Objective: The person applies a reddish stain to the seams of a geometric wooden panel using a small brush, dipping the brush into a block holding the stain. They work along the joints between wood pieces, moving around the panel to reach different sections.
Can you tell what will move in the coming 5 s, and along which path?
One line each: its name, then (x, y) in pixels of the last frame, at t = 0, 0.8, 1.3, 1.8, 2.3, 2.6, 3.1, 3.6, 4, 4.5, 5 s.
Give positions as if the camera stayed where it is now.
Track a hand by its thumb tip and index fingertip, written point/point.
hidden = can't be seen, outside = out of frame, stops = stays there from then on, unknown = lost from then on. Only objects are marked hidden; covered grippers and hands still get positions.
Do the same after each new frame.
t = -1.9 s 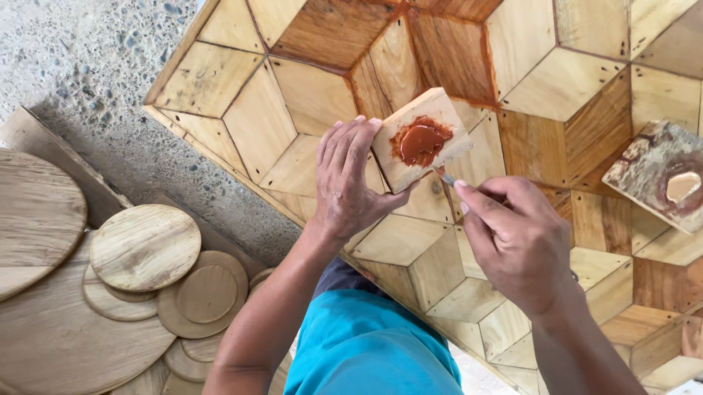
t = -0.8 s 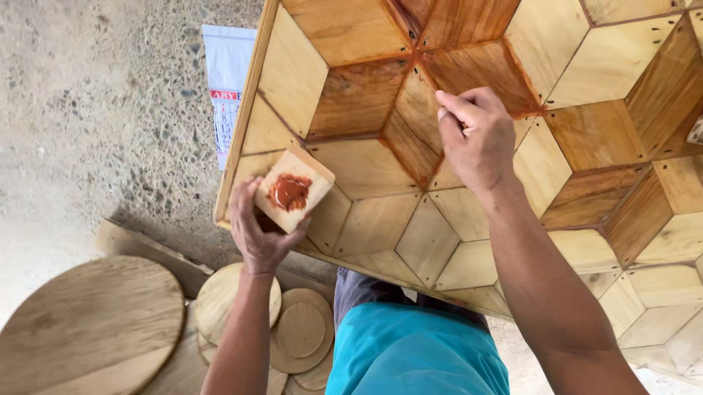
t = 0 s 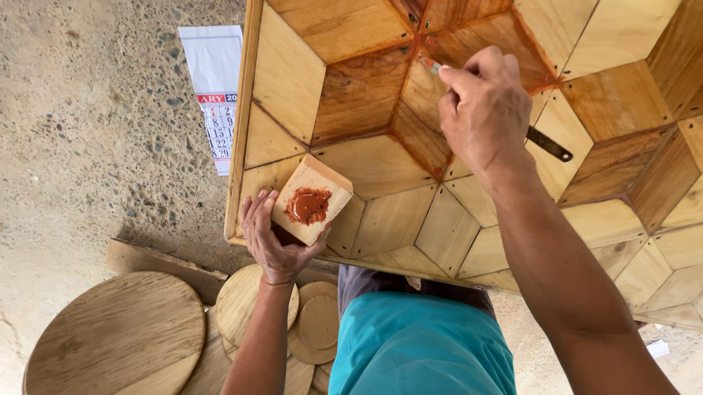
wooden block with reddish stain: (311, 202) (312, 201) (313, 200) (314, 199) (383, 154) (392, 167) (365, 195) stops
thin metal blade applicator: (438, 69) (434, 70) (431, 69) (435, 82) (422, 189) (430, 191) (493, 31) outside outside outside outside
left hand: (325, 220)/(271, 202) (325, 219)/(273, 200) (326, 219)/(275, 200) (326, 219)/(273, 199) (377, 196)/(330, 147) (389, 206)/(338, 159) (380, 223)/(324, 195) (378, 219)/(328, 209) (375, 216)/(326, 210) stops
right hand: (449, 90)/(444, 77) (445, 88)/(438, 73) (441, 87)/(433, 77) (447, 94)/(442, 84) (445, 209)/(429, 191) (454, 208)/(437, 193) (510, 41)/(495, 32) outside outside outside outside

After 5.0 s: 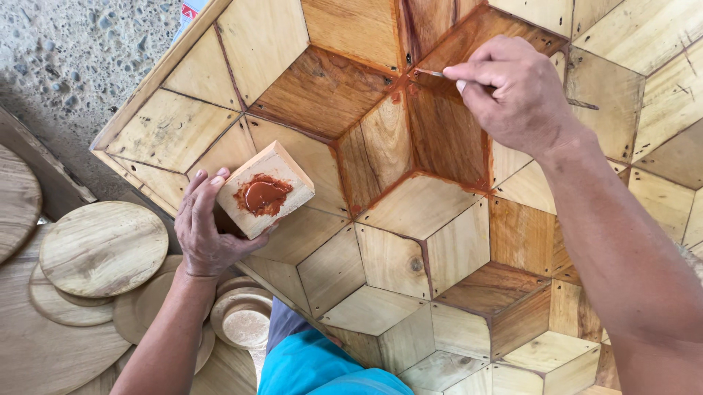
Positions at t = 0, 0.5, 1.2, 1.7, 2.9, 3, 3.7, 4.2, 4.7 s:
wooden block with reddish stain: (265, 192) (265, 193) (266, 193) hidden (71, 276) outside outside outside outside
thin metal blade applicator: (439, 75) (439, 76) (446, 79) (440, 84) outside outside outside (107, 255) (302, 129)
right hand: (466, 81)/(454, 81) (463, 87)/(452, 82) (471, 88)/(460, 85) (462, 90)/(456, 88) outside outside outside (103, 289)/(125, 258) (280, 137)/(303, 137)

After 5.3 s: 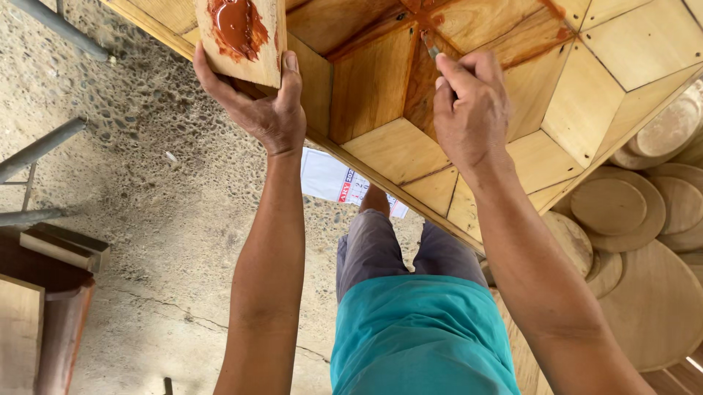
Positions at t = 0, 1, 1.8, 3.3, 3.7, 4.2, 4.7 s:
wooden block with reddish stain: (241, 31) (242, 22) (242, 21) (223, 112) (325, 305) (367, 310) (377, 305)
thin metal blade applicator: (435, 54) (434, 50) (435, 54) (538, 135) (505, 98) (484, 88) (493, 81)
left hand: (289, 63)/(196, 48) (292, 63)/(198, 45) (291, 62)/(196, 45) (270, 133)/(195, 138) (348, 306)/(310, 325) (394, 311)/(357, 330) (405, 307)/(364, 326)
right hand: (443, 78)/(440, 59) (444, 79)/(441, 60) (436, 79)/(437, 58) (541, 155)/(539, 135) (523, 105)/(513, 101) (502, 85)/(498, 89) (501, 90)/(496, 89)

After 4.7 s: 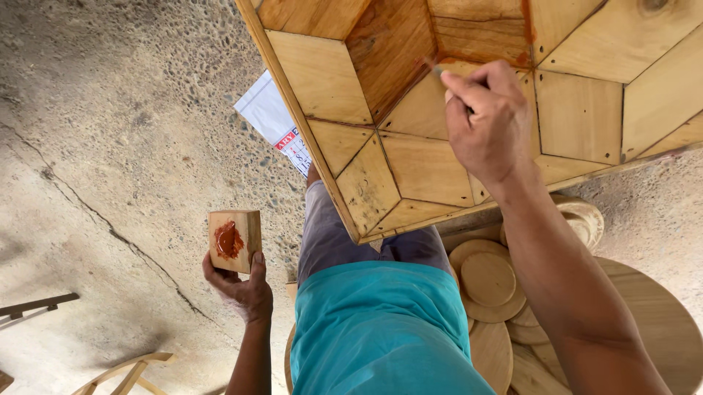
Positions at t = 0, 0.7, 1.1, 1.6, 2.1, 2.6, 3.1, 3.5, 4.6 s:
wooden block with reddish stain: (233, 240) (269, 226) (385, 130) (391, 169) (404, 211) stops
thin metal blade applicator: (439, 71) (431, 100) (438, 161) (437, 179) (401, 72) (378, 76) (384, 72) (378, 82) (375, 57)
left hand: (259, 257)/(207, 253) (298, 246)/(228, 231) (393, 177)/(333, 121) (397, 207)/(353, 154) (387, 242)/(376, 193) (388, 246)/(379, 193) stops
right hand: (442, 85)/(439, 81) (447, 113)/(442, 99) (455, 187)/(446, 166) (461, 189)/(447, 174) (418, 88)/(407, 73) (397, 91)/(387, 81) (396, 87)/(390, 81) (394, 91)/(387, 81) (389, 77)/(382, 69)

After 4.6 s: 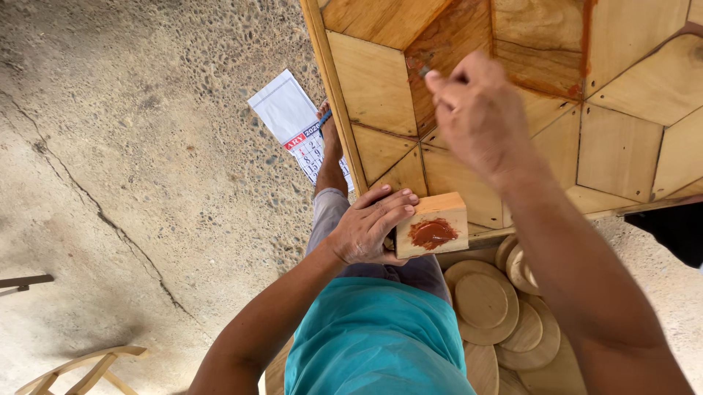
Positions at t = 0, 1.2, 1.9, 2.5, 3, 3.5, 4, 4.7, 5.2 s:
wooden block with reddish stain: (432, 227) (431, 227) (378, 194) (392, 124) (255, 70) (267, 195) (290, 228) (337, 206) (340, 205)
thin metal blade applicator: (425, 72) (427, 58) (540, 74) (441, 158) (454, 128) (438, 79) (445, 108) (438, 105) (436, 102)
left hand: (407, 262)/(409, 206) (411, 260)/(409, 206) (381, 235)/(346, 176) (391, 172)/(335, 113) (298, 109)/(213, 91) (291, 213)/(239, 202) (321, 247)/(265, 244) (369, 221)/(315, 220) (371, 221)/(315, 220)
right hand: (436, 93)/(430, 85) (460, 63)/(444, 65) (558, 91)/(547, 63) (466, 181)/(454, 162) (463, 139)/(454, 123) (463, 86)/(450, 84) (472, 103)/(454, 103) (462, 95)/(447, 96) (470, 104)/(453, 105)

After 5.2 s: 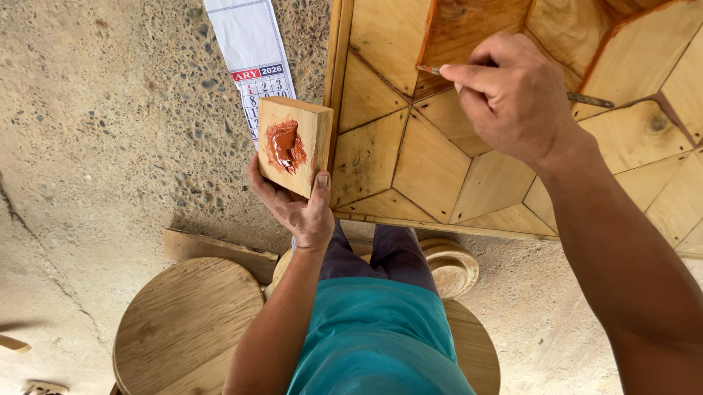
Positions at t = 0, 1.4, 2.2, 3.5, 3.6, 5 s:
wooden block with reddish stain: (292, 146) (292, 147) (292, 145) (294, 145) (294, 145) (283, 226)
thin metal blade applicator: (436, 71) (444, 84) (442, 95) (447, 93) (439, 95) (458, 299)
left hand: (322, 174)/(256, 153) (322, 175)/(257, 153) (324, 174)/(257, 151) (323, 174)/(258, 150) (323, 174)/(258, 150) (290, 277)/(229, 205)
right hand: (467, 87)/(452, 82) (461, 100)/(446, 89) (464, 120)/(450, 97) (458, 109)/(451, 97) (453, 116)/(445, 100) (462, 320)/(466, 293)

